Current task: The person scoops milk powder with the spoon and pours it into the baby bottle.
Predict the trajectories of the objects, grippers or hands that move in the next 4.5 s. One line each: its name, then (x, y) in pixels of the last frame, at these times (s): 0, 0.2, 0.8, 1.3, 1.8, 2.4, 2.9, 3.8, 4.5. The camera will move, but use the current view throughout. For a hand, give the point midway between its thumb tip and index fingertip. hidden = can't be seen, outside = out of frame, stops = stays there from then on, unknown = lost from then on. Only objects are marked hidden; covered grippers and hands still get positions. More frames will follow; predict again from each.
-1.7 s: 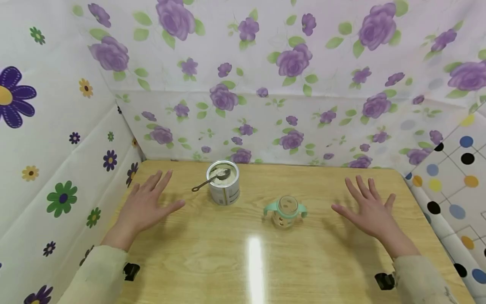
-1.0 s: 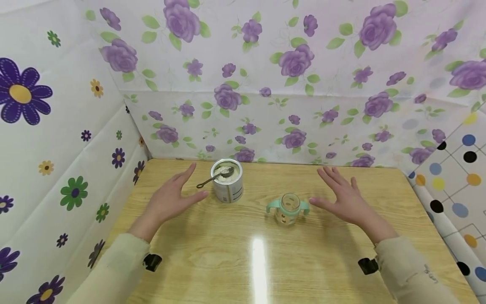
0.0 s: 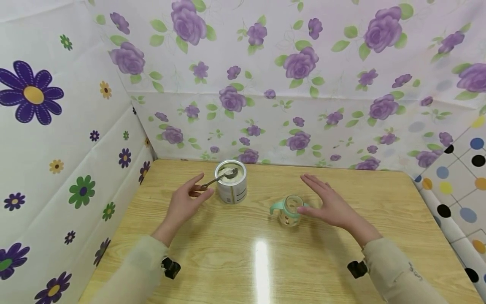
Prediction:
left hand: (207, 181) (207, 181) (208, 181) (209, 181) (208, 182) (204, 178) (201, 168) (199, 169) (203, 160)
right hand: (295, 190) (288, 185) (249, 163) (239, 169) (232, 175) stops

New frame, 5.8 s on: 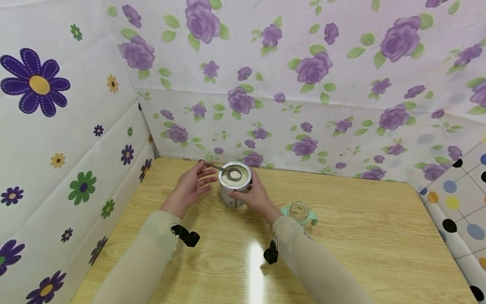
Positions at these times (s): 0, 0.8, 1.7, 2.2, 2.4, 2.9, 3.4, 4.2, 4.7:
left hand: (205, 163) (211, 153) (217, 155) (216, 158) (215, 158) (217, 160) (217, 160) (214, 159) (213, 157)

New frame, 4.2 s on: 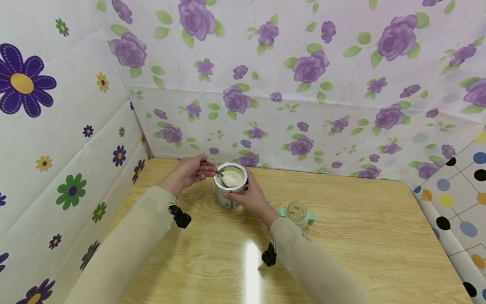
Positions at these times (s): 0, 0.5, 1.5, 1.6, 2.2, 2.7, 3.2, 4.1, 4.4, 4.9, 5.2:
right hand: (229, 178) (229, 179) (230, 179) (230, 178) (230, 178) (230, 178) (229, 179) (230, 179) (233, 177) (254, 172) (285, 191)

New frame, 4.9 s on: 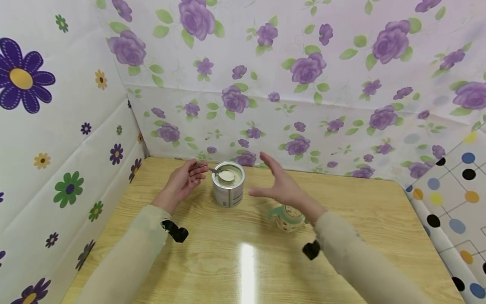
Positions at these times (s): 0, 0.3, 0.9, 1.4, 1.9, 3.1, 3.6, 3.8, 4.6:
small dark metal spoon: (215, 171) (215, 169) (217, 167) (219, 166) (249, 168) (286, 197) (288, 201) stops
left hand: (199, 161) (199, 159) (201, 158) (203, 156) (230, 156) (273, 181) (283, 186) stops
right hand: (252, 171) (282, 190) (284, 208) stops

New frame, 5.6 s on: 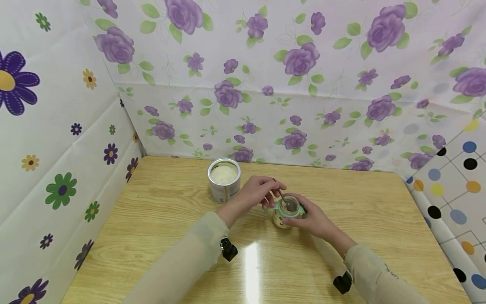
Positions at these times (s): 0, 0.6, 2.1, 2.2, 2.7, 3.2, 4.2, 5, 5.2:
small dark metal spoon: (283, 197) (281, 196) (282, 189) (282, 186) (236, 159) (210, 160) (212, 165) stops
left hand: (279, 185) (274, 184) (274, 172) (273, 169) (226, 144) (203, 149) (202, 154) stops
right hand: (280, 205) (280, 205) (280, 205) (280, 205) (279, 206) (279, 206) (238, 170) (224, 173) (223, 174)

